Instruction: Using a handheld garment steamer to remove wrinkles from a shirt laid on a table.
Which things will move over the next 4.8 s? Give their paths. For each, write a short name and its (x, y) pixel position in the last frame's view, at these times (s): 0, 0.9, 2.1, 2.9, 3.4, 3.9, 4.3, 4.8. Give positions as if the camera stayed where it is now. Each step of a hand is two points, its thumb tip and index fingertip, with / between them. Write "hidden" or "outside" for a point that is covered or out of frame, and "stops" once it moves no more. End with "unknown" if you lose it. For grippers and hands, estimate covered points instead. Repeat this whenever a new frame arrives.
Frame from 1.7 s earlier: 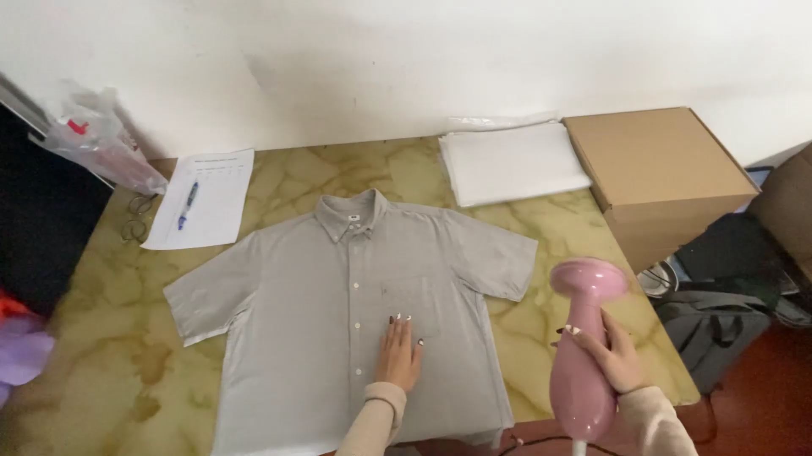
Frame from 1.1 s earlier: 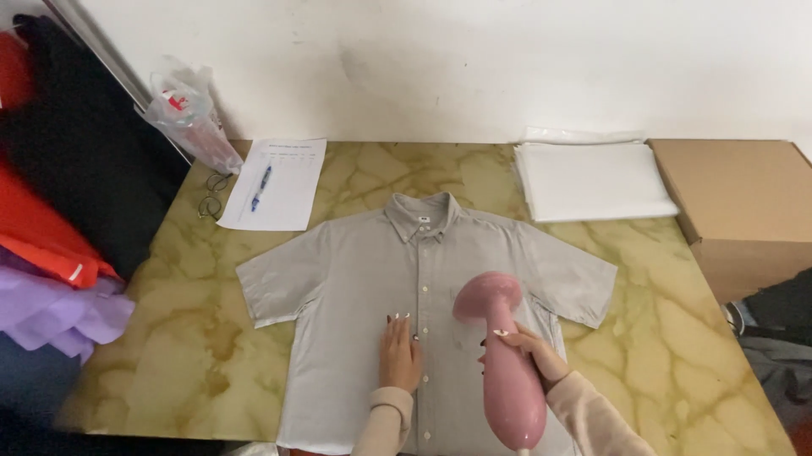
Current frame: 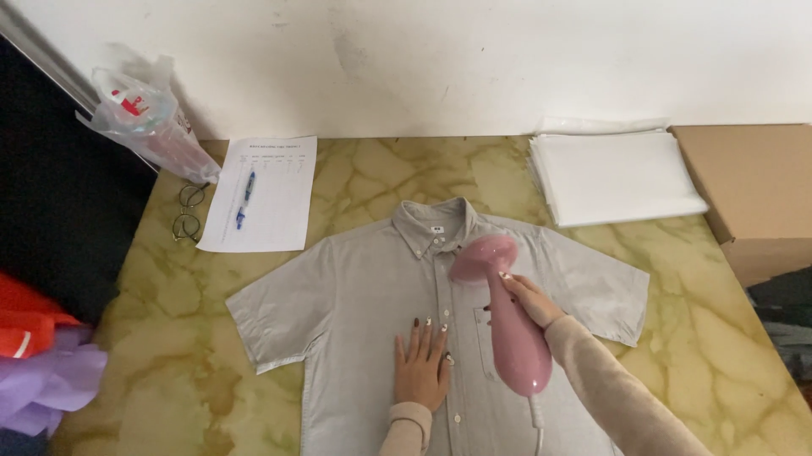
pink handheld garment steamer: (509, 313) (528, 336) (499, 305) (519, 326) (526, 333) (522, 323) (514, 301) (530, 338)
left hand: (449, 359)/(445, 329) (454, 360)/(451, 330) (447, 359)/(445, 329) (449, 360)/(447, 333) (443, 357)/(448, 338) (456, 329)/(449, 300) stops
right hand: (504, 275)/(498, 279) (513, 308)/(515, 310) (489, 275)/(499, 279) (504, 288)/(513, 302) (509, 295)/(516, 300) (506, 283)/(510, 298) (500, 261)/(507, 276) (515, 298)/(519, 316)

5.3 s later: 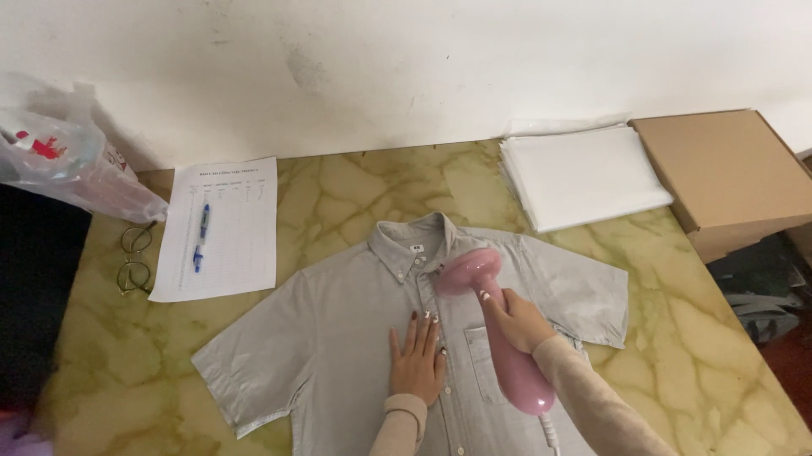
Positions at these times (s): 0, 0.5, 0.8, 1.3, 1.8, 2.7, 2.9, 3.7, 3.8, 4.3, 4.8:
pink handheld garment steamer: (502, 329) (531, 360) (511, 308) (544, 351) (532, 317) (567, 367) (563, 357) (528, 282) (537, 299) (572, 365) (541, 304)
right hand: (485, 294)/(494, 310) (507, 338)/(515, 331) (491, 284)/(503, 286) (520, 327)/(528, 321) (510, 291)/(517, 291) (547, 345)/(552, 329) (542, 335)/(548, 331) (511, 261)/(518, 263) (520, 278)/(525, 278) (553, 342)/(559, 333) (527, 281)/(535, 286)

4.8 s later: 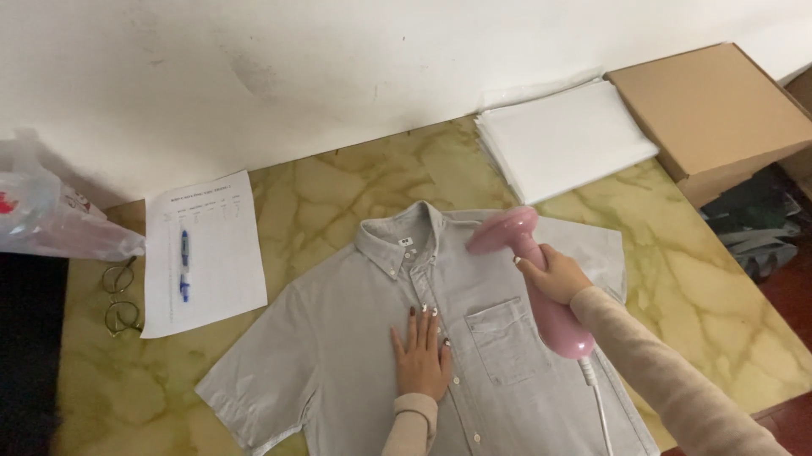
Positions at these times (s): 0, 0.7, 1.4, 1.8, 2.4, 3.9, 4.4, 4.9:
pink handheld garment steamer: (538, 281) (543, 298) (506, 321) (507, 315) (531, 327) (561, 330) (521, 267) (536, 288)
right hand: (520, 261)/(530, 263) (520, 279)/(525, 278) (484, 302)/(492, 299) (482, 297)/(490, 293) (506, 303)/(516, 301) (539, 311)/(544, 304) (502, 248)/(513, 251) (515, 270)/(522, 267)

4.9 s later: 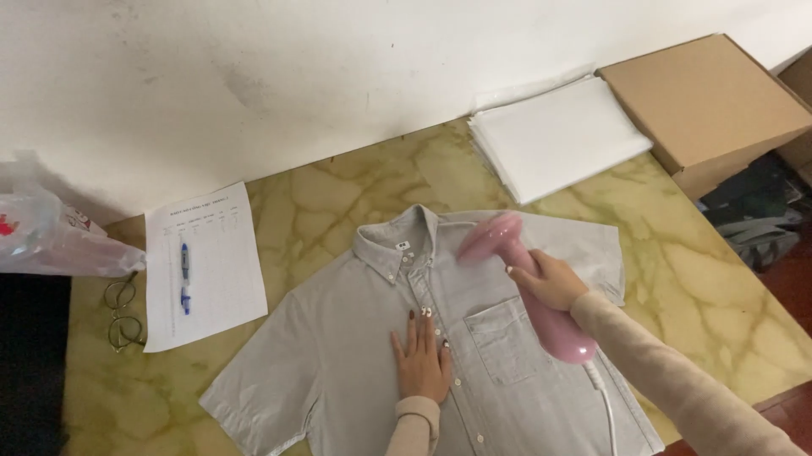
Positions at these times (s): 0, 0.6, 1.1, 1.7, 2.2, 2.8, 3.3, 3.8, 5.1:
pink handheld garment steamer: (534, 286) (530, 310) (489, 266) (535, 355) (498, 317) (528, 339) (502, 311) (544, 341) (548, 315)
left hand: (447, 347)/(430, 316) (448, 346)/(430, 316) (445, 347)/(430, 315) (447, 349)/(430, 317) (445, 347)/(432, 316) (446, 347)/(441, 317) (445, 346)/(437, 315) (445, 343)/(437, 315) (441, 296)/(414, 264)
right hand: (512, 270)/(519, 266) (507, 293)/(518, 293) (472, 247)/(487, 246) (510, 339)/(517, 328) (476, 300)/(488, 296) (500, 322)/(512, 321) (477, 294)/(488, 292) (517, 324)/(524, 317) (520, 301)/(528, 283)

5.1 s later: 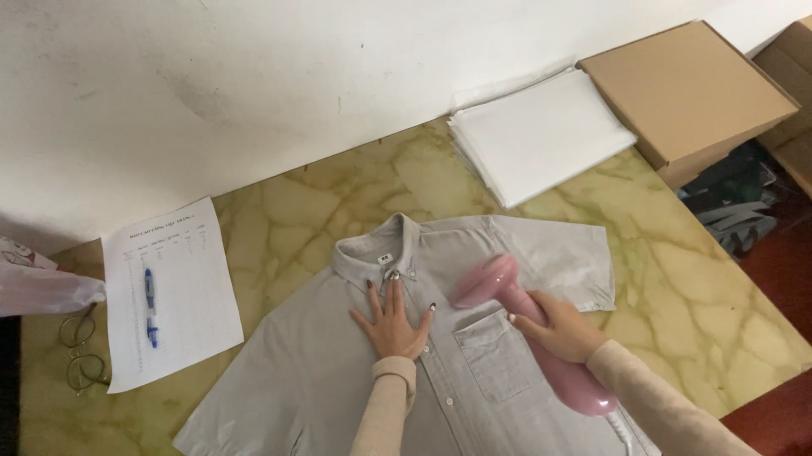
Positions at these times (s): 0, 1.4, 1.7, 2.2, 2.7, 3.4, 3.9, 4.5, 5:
pink handheld garment steamer: (539, 333) (531, 356) (497, 319) (483, 292) (531, 363) (509, 336) (497, 308) (526, 325) (533, 324)
left hand: (427, 312)/(397, 280) (414, 305)/(394, 279) (410, 304)/(392, 279) (417, 310)/(392, 278) (411, 304)/(395, 280) (417, 309)/(392, 281) (424, 319)/(392, 280) stops
right hand: (510, 320)/(517, 297) (508, 348)/(506, 327) (469, 305)/(481, 286) (454, 272)/(473, 259) (502, 354)/(506, 328) (478, 323)/(491, 301) (469, 291)/(485, 277) (500, 310)/(509, 289) (507, 309)/(516, 292)

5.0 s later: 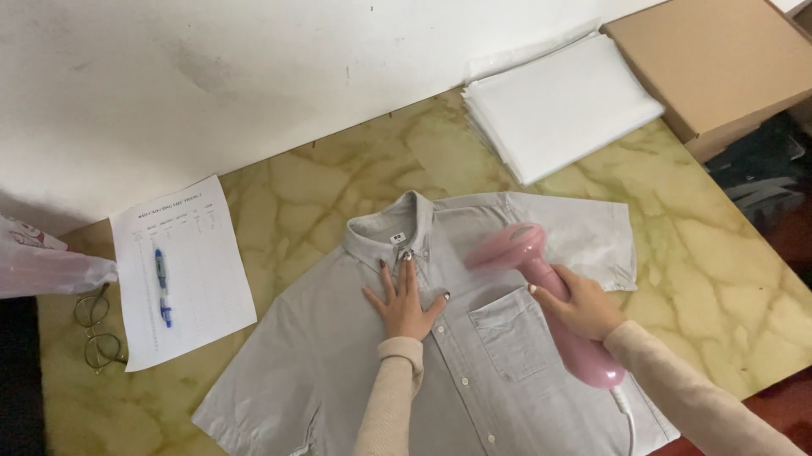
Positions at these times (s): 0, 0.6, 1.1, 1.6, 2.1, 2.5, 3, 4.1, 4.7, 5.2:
pink handheld garment steamer: (556, 304) (527, 254) (544, 345) (502, 274) (516, 271) (577, 329) (527, 265) (505, 291) (509, 275) (570, 334)
left hand: (442, 299)/(409, 259) (441, 299)/(409, 259) (428, 286)/(409, 259) (431, 285)/(409, 259) (442, 296)/(411, 261) (470, 308)/(459, 276) (471, 306)/(459, 275) (443, 324)/(439, 293) stops
right hand: (529, 289)/(537, 271) (498, 239)/(514, 224) (524, 338)/(522, 314) (478, 257)/(496, 247) (491, 255)/(505, 237) (552, 319)/(558, 290) (499, 251)/(514, 237) (485, 273)/(498, 272) (491, 258)/(500, 255) (549, 320)/(552, 293)

